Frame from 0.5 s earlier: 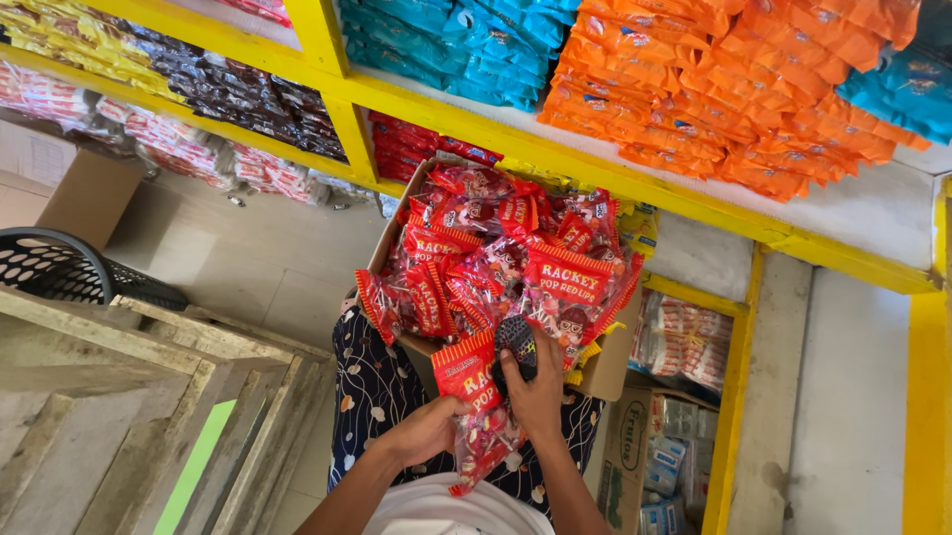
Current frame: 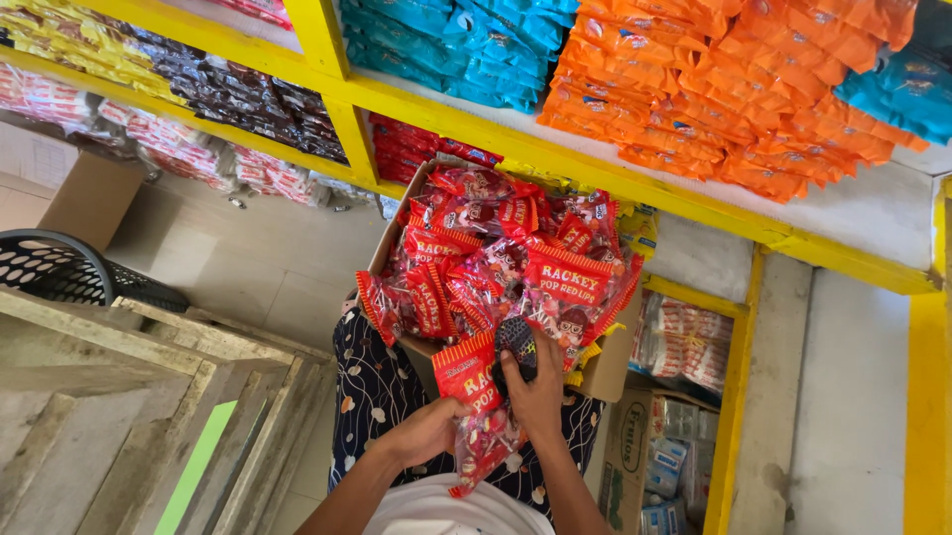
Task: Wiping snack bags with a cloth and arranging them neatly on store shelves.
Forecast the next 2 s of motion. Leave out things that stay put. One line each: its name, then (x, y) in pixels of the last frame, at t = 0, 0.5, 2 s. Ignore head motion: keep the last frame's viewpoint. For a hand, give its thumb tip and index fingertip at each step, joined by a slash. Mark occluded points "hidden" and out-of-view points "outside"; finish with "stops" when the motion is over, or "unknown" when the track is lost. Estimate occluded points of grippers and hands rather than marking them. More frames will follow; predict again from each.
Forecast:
dark patterned cloth: (516, 342) (517, 342) (462, 374)
left hand: (467, 405)/(490, 401) (467, 406)/(490, 410) (460, 424)/(479, 412)
right hand: (507, 352)/(530, 326) (509, 353)/(532, 325) (452, 385)/(467, 351)

